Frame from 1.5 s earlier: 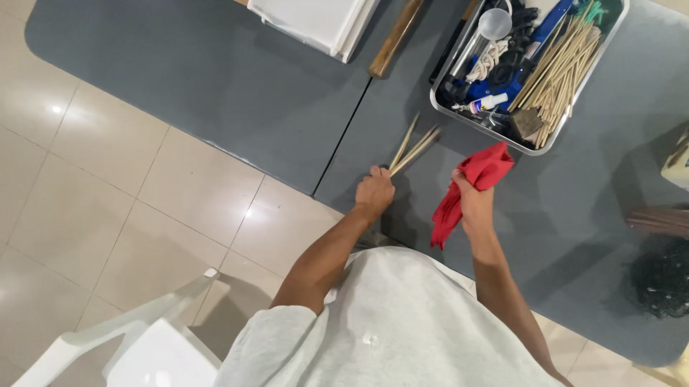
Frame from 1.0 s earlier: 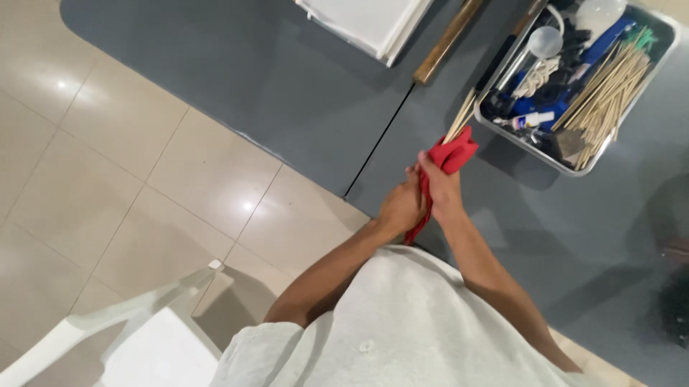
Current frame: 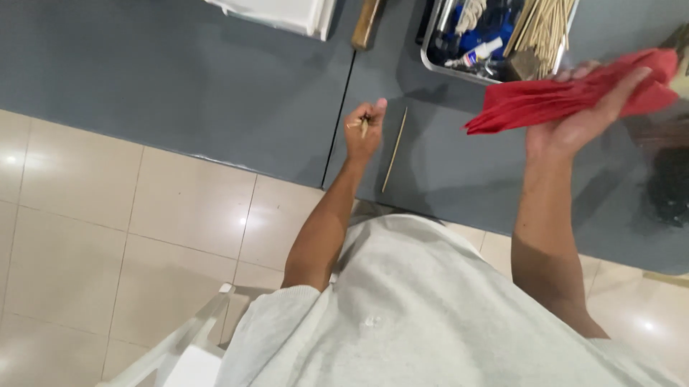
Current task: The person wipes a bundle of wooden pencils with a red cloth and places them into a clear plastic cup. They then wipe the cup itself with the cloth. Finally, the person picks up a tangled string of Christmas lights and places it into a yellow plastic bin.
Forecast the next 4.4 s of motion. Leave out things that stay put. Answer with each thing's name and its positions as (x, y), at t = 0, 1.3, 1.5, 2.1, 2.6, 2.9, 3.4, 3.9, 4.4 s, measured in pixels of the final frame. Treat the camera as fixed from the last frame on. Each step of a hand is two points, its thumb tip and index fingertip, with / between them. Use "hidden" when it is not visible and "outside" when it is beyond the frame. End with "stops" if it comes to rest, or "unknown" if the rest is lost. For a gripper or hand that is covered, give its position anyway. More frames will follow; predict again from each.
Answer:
red cloth: (576, 95) (501, 76) (497, 87) (535, 96) (496, 107) (506, 105) (616, 65) (521, 127) (568, 113)
bundle of bamboo skewers: (364, 125) (469, 16) (471, 15) (520, 56) (465, 63) (459, 39) (565, 85) (477, 37) (529, 33)
single bamboo skewer: (395, 148) (395, 148) (395, 148) (391, 126) hidden hidden hidden hidden hidden
left hand: (384, 105)/(369, 126) (487, 15)/(509, 3) (484, 14)/(504, 11) (389, 137)/(379, 133) (456, 84)/(463, 83) (478, 55)/(491, 67) (529, 123)/(543, 101) (502, 33)/(500, 59) (562, 41)/(543, 82)
right hand: (639, 82)/(598, 79) (473, 90)/(480, 67) (467, 103)/(472, 92) (509, 98)/(511, 93) (473, 120)/(471, 120) (493, 134)/(492, 127) (578, 70)/(561, 76) (562, 90)/(524, 84) (532, 121)/(528, 115)

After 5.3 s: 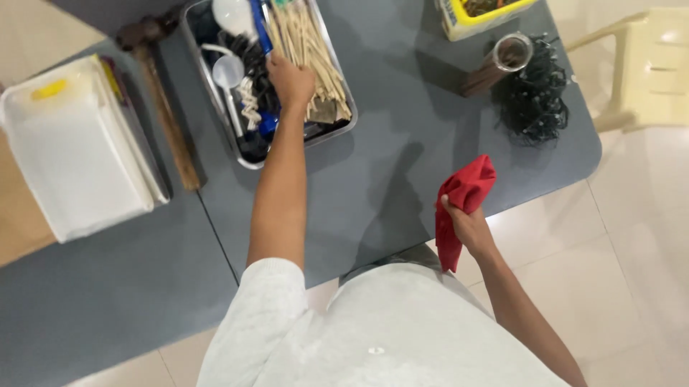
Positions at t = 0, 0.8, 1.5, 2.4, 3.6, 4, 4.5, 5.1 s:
red cloth: (461, 202) (478, 194) (520, 157) (477, 141) (425, 167) (486, 167) (512, 153) (506, 146)
clear plastic cup of pencils: (498, 65) (498, 65) (425, 118) (448, 198) (442, 224) (407, 135) (378, 89) (375, 95)
left hand: (301, 65)/(271, 49) (465, 81)/(463, 47) (453, 132)/(426, 98) (485, 272)/(447, 188) (477, 264)/(452, 206) (426, 156)/(406, 120) (399, 106)/(362, 73) (374, 96)/(367, 81)
right hand: (446, 192)/(445, 190) (463, 188)/(463, 187) (504, 156)/(502, 151) (528, 190)/(435, 145) (427, 195)/(420, 184) (482, 158)/(475, 154) (504, 145)/(497, 142) (499, 141)/(493, 136)

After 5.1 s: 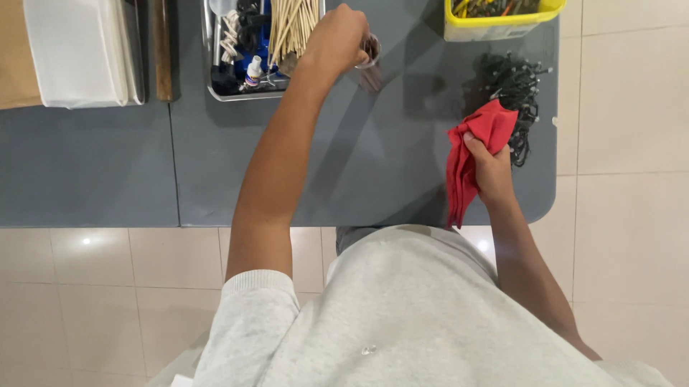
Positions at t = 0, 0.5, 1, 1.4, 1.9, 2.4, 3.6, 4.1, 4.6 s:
red cloth: (477, 145) (481, 144) (480, 83) (387, 90) (366, 141) (437, 141) (516, 134) (502, 133) (505, 132)
pair of brown pencils: hidden hidden (252, 34) outside hidden (311, 171) (322, 128) (286, 155) (286, 155)
left hand: (363, 58)/(359, 41) (357, 37)/(357, 32) (330, 5)/outside (327, 74)/(337, 43) (237, 84)/(257, 79) (388, 171)/(381, 141) (339, 137)/(334, 129) (334, 103)/(319, 89) (354, 38)/(354, 39)
right hand: (469, 137)/(468, 132) (477, 129)/(476, 124) (466, 85)/(469, 74) (349, 123)/(356, 83) (347, 173)/(352, 138) (409, 147)/(403, 133) (553, 115)/(515, 107) (528, 111)/(502, 116) (525, 112)/(502, 116)

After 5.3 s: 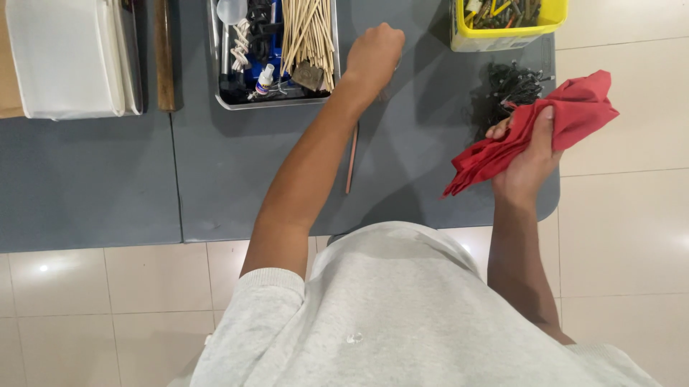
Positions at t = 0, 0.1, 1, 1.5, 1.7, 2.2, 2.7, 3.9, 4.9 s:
red cloth: (533, 129) (534, 127) (459, 101) (471, 110) (488, 116) (437, 105) (407, 130) (440, 140) (458, 140)
pair of brown pencils: hidden hidden (425, 88) (421, 139) (428, 140) (390, 97) (360, 120) (352, 142) (354, 160)
left hand: (386, 52)/(388, 50) (387, 49)/(387, 46) (433, 66)/(434, 33) (430, 147)/(426, 136) (427, 152)/(424, 154) (375, 155)/(384, 159) (377, 118)/(390, 100) (365, 161)/(335, 141) (388, 85)/(385, 65)
right hand: (553, 109)/(532, 112) (553, 107)/(532, 107) (420, 111)/(435, 85) (488, 86)/(451, 102) (528, 71)/(489, 83) (416, 122)/(415, 103) (387, 155)/(390, 129) (424, 144)/(422, 140) (438, 142)/(436, 139)

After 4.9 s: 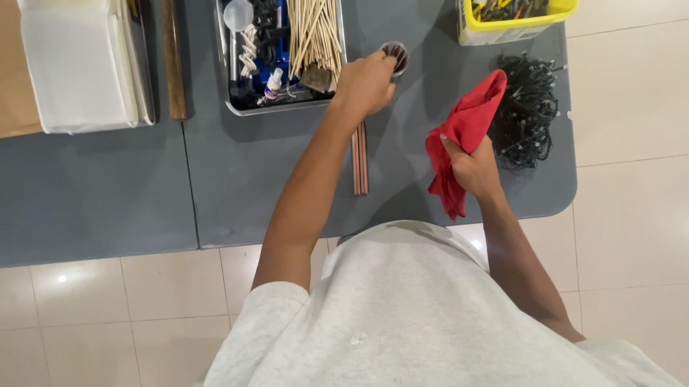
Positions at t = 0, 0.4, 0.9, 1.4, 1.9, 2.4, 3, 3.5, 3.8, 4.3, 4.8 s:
red cloth: (465, 134) (470, 134) (462, 128) (465, 128) (536, 86) (450, 129) (474, 127) (553, 82) (528, 91) (534, 89) (540, 95)
clear plastic cup of pencils: (393, 65) (397, 69) (399, 84) (390, 101) stops
small bunch of brown pencils: hidden hidden hidden (406, 91) (413, 107) hidden hidden (344, 145) (338, 150) (343, 184) (343, 184)
left hand: (393, 83)/(389, 63) (383, 85)/(395, 74) (398, 99)/(394, 83) (403, 87)/(404, 80) (406, 28)/(400, 24) (386, 69)/(392, 71) (381, 103)/(390, 105) (367, 155)/(361, 143) (362, 162)/(330, 149) (377, 120)/(359, 98) (399, 108)/(401, 95)
right hand: (445, 137)/(442, 135) (449, 136)/(446, 134) (443, 131)/(440, 129) (444, 131)/(444, 129) (499, 99)/(496, 63) (426, 159)/(423, 135) (449, 130)/(445, 108) (562, 59)/(559, 55) (507, 81)/(517, 71) (512, 83)/(517, 76) (513, 89)/(518, 83)

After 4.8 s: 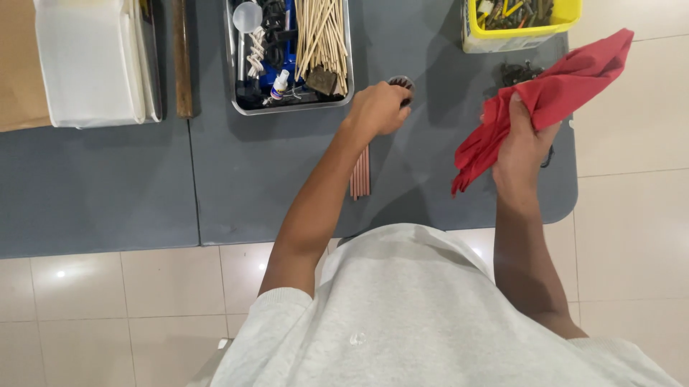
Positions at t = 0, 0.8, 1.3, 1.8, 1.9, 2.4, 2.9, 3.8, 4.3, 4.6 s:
red cloth: (544, 102) (532, 100) (519, 88) (467, 107) (483, 106) (482, 114) (458, 128) (451, 148) (464, 142) (470, 139)
bunch of brown and green pencils: hidden (409, 98) (403, 94) (436, 91) (470, 101) (470, 109) (376, 110) (348, 153) (351, 169) (353, 183)
left hand: (405, 111)/(407, 98) (414, 102)/(412, 97) (410, 77)/(402, 75) (449, 99)/(450, 66) (440, 103)/(431, 70) (448, 171)/(447, 144) (390, 118)/(400, 93) (359, 165)/(342, 158) (378, 128)/(363, 113) (397, 118)/(408, 93)
right hand: (518, 95)/(523, 90) (504, 97)/(509, 89) (484, 99)/(490, 85) (421, 133)/(434, 102) (438, 128)/(455, 102) (458, 137)/(443, 132) (445, 148)/(444, 121) (439, 153)/(439, 154) (450, 147)/(448, 145) (458, 141)/(456, 140)

